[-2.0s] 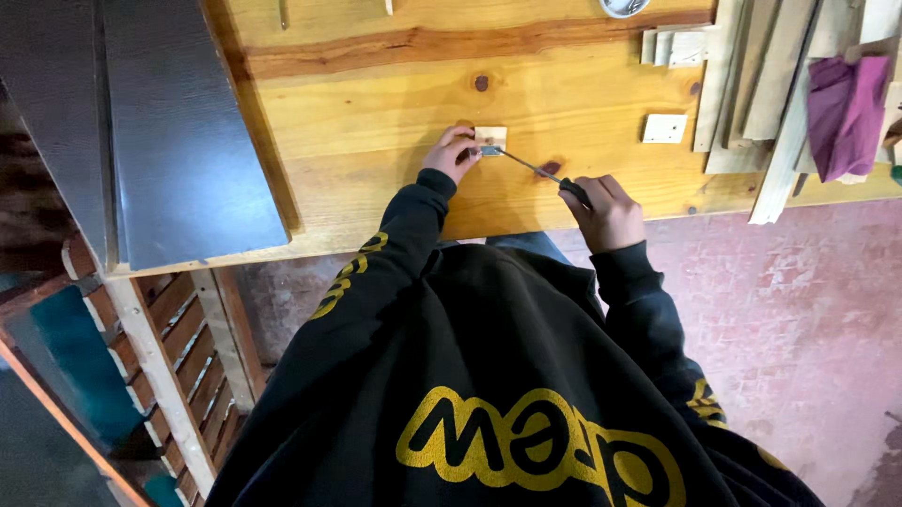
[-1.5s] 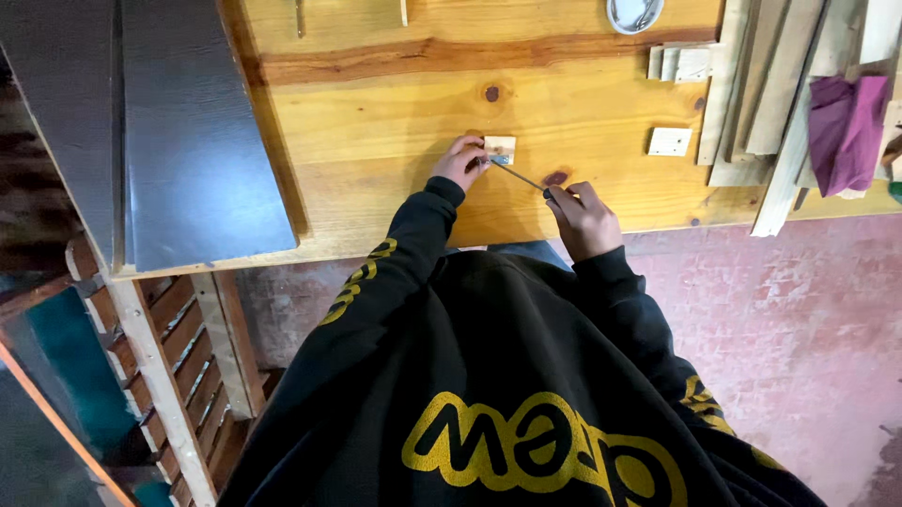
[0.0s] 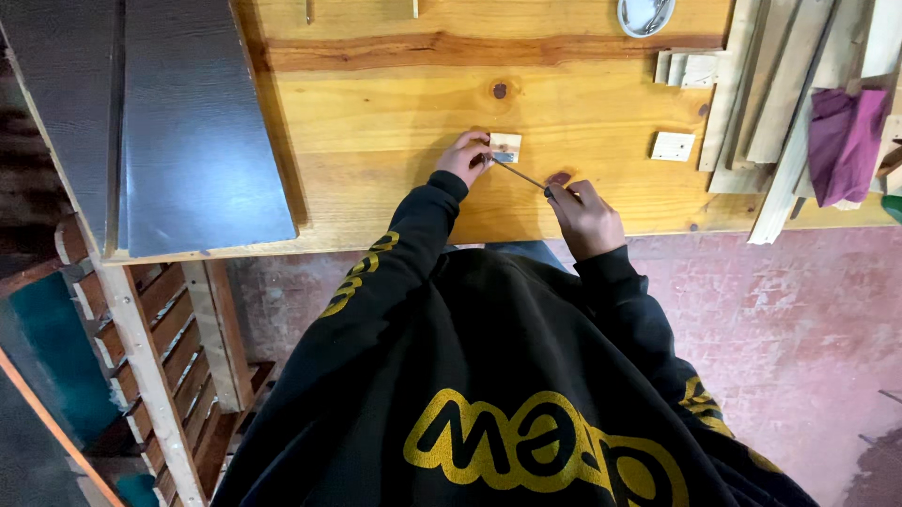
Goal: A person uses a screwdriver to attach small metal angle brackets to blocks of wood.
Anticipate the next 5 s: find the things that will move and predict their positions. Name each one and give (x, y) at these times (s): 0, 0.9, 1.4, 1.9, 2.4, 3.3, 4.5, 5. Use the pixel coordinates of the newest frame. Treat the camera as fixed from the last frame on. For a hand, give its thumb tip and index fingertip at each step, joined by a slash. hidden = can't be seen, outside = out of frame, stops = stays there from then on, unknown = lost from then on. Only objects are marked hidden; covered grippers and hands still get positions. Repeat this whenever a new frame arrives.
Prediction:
screwdriver with black and green handle: (537, 184) (512, 166) (513, 163) (514, 167) (511, 166) (509, 170) stops
right hand: (553, 195)/(553, 188) (537, 171)/(536, 180) (537, 182)/(521, 153) (532, 173)/(533, 173) (538, 173)/(537, 182) (542, 180)/(535, 182) (520, 176)/(520, 185) (512, 173)/(510, 179)

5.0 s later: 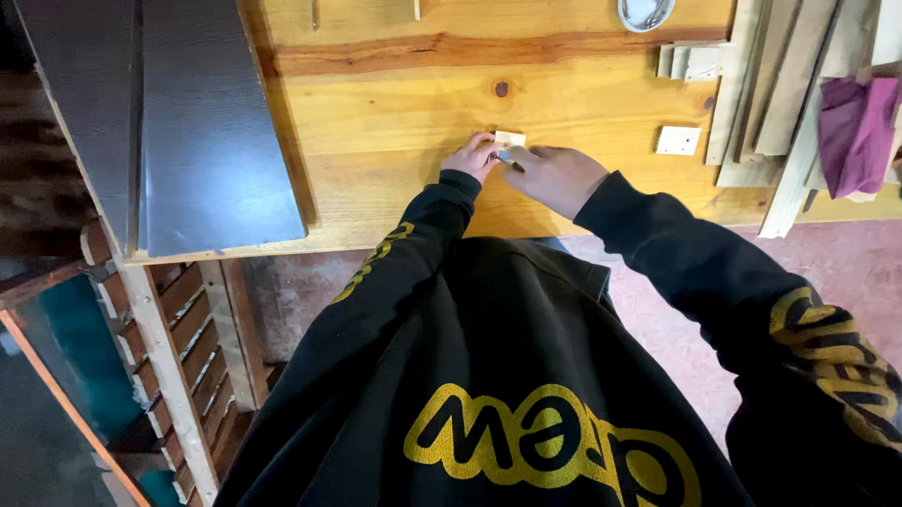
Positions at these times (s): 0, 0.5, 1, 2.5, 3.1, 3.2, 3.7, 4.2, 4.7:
screwdriver with black and green handle: (513, 165) (508, 161) (504, 157) (501, 157) (503, 157) (503, 158) (504, 158) (548, 151) (587, 145)
left hand: (502, 160)/(494, 155) (501, 159)/(493, 152) (501, 157)/(493, 154) (500, 158)/(494, 153) (499, 156)/(491, 152) (498, 158)/(491, 153) (500, 156)/(493, 152) (500, 155)/(492, 151) (495, 151)/(487, 123)
right hand: (520, 166)/(517, 173) (523, 157)/(510, 152) (534, 157)/(528, 154) (528, 169)/(528, 168) (520, 163)/(514, 169) (527, 157)/(525, 163) (529, 163)/(528, 170) (524, 173)/(514, 172) (588, 170)/(605, 171)

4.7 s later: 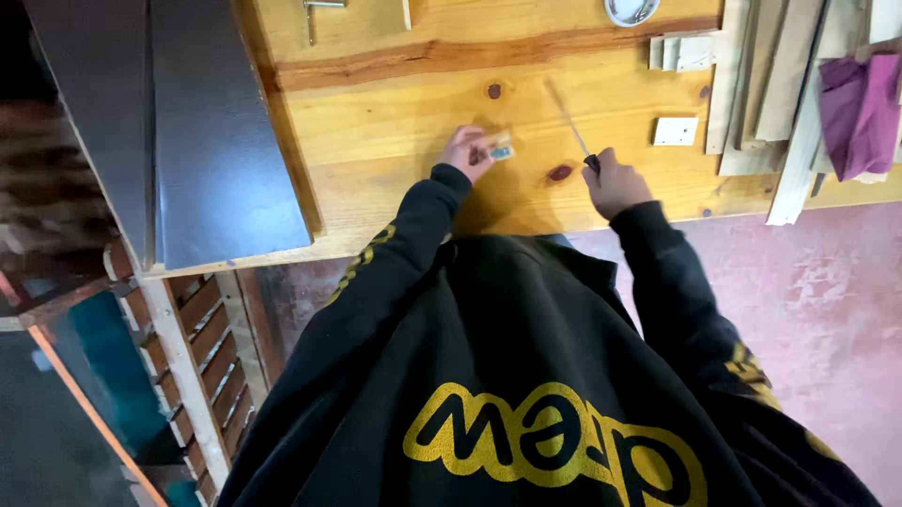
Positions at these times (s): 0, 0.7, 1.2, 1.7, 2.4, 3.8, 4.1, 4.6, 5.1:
screwdriver with black and green handle: (581, 144) (598, 134) stops
small wood block with metal angle bracket: (495, 145) (525, 163) (543, 162) (549, 166) (543, 159) (534, 131) (527, 136) (498, 163) (469, 179)
rectangular wood block with drilled holes: (682, 54) (682, 54) (682, 54) (682, 54) (682, 54) (682, 54) (682, 54) (683, 55) (641, 91)
small square wood block with holes: (695, 52) (695, 52) (695, 52) (722, 43) (674, 102) stops
left hand: (494, 155)/(485, 128) (519, 151)/(500, 132) (537, 188)/(541, 141) (570, 185)/(561, 150) (547, 172)/(546, 144) (532, 129)/(533, 113) (532, 130)/(528, 119) (509, 150)/(501, 146) (478, 177)/(470, 164)
right hand: (585, 168)/(602, 168) (520, 175)/(534, 167) (549, 160)/(548, 152) (687, 80)/(711, 38) (579, 165)/(581, 155) (580, 152)/(571, 154) (555, 165)/(555, 164) (697, 80)/(705, 46) (646, 107)/(677, 66)

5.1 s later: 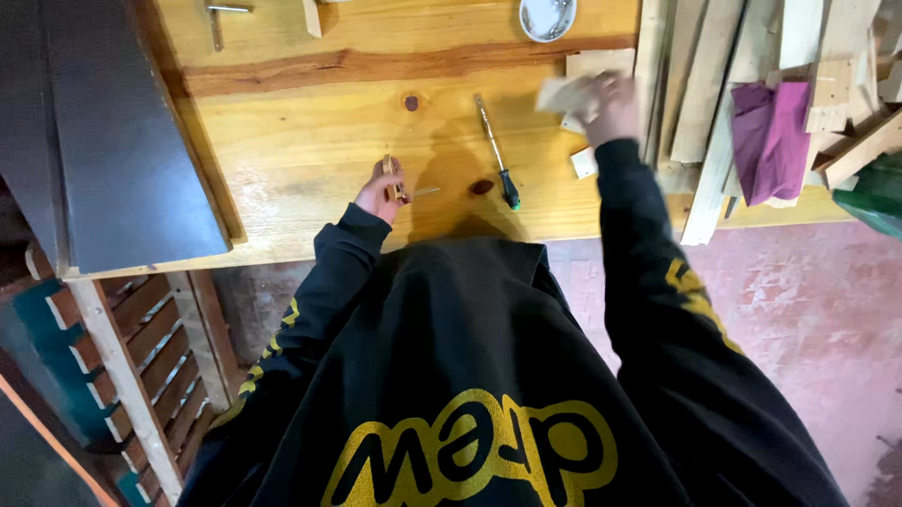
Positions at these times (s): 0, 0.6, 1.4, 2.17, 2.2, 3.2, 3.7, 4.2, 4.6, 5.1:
small wood block with metal angle bracket: (393, 179) (374, 183) (423, 199) (419, 186) (419, 187) (392, 185) (395, 188) (395, 187) (398, 182) (401, 181)
rectangular wood block with drilled holes: (568, 96) (417, 168) (433, 163) (436, 160) (436, 161) (423, 164) (425, 173) stops
left hand: (401, 177)/(394, 163) (383, 169)/(376, 161) (433, 221)/(433, 171) (421, 201)/(426, 152) (420, 200)/(425, 151) (400, 199)/(394, 167) (399, 203)/(397, 171) (403, 199)/(397, 167) (405, 195)/(404, 163) (408, 196)/(405, 161)
right hand: (571, 113)/(598, 73) (437, 165)/(438, 146) (453, 189)/(456, 175) (456, 174)/(468, 162) (457, 174)/(468, 162) (453, 183)/(433, 143) (435, 189)/(441, 154) (426, 172)/(427, 174) (432, 167)/(436, 163) (439, 166)/(442, 162)

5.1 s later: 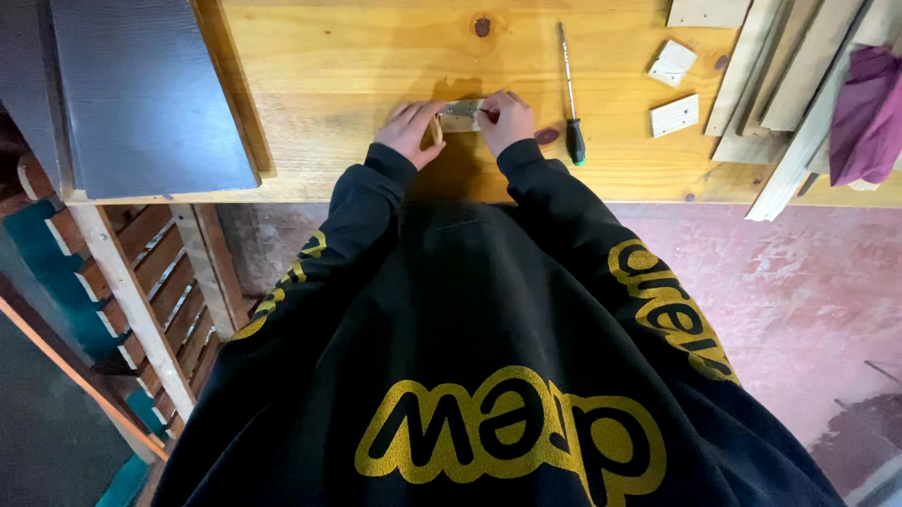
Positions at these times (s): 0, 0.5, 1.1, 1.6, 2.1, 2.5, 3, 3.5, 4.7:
left hand: (444, 144)/(447, 102) (445, 140)/(447, 101) (440, 143)/(440, 84) (439, 145)/(438, 84) (441, 148)/(423, 93) (453, 179)/(460, 117) (476, 154)/(452, 108) (467, 147)/(457, 128) (459, 145)/(450, 103)
right hand: (480, 111)/(485, 107) (481, 110)/(482, 107) (477, 104)/(482, 107) (477, 103)/(483, 107) (476, 102)/(481, 107) (472, 104)/(480, 109) (469, 102)/(475, 108) outside outside

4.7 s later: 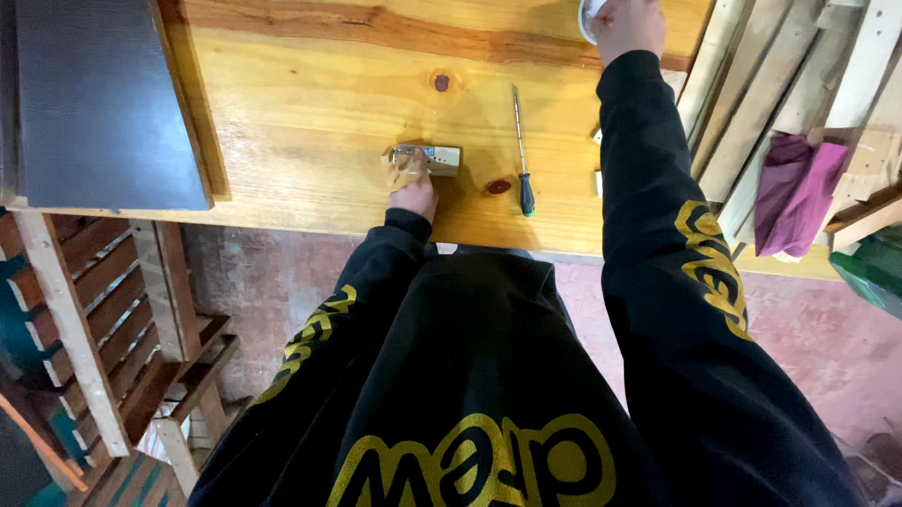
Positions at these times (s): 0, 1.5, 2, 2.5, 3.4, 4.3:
small wood block with metal angle bracket: (393, 165) (416, 156) (420, 153) (419, 155) (396, 157) (398, 153)
left hand: (424, 185)/(418, 146) (438, 181)/(440, 156) (444, 180)/(448, 168) (443, 175)/(438, 144) (430, 151)/(431, 141) (439, 149)/(436, 138)
right hand: (595, 22)/(595, 19) (439, 138)/(442, 144) (434, 146)/(436, 146) (433, 143)/(439, 143) (430, 141)/(437, 153) (518, 185)/(528, 175)

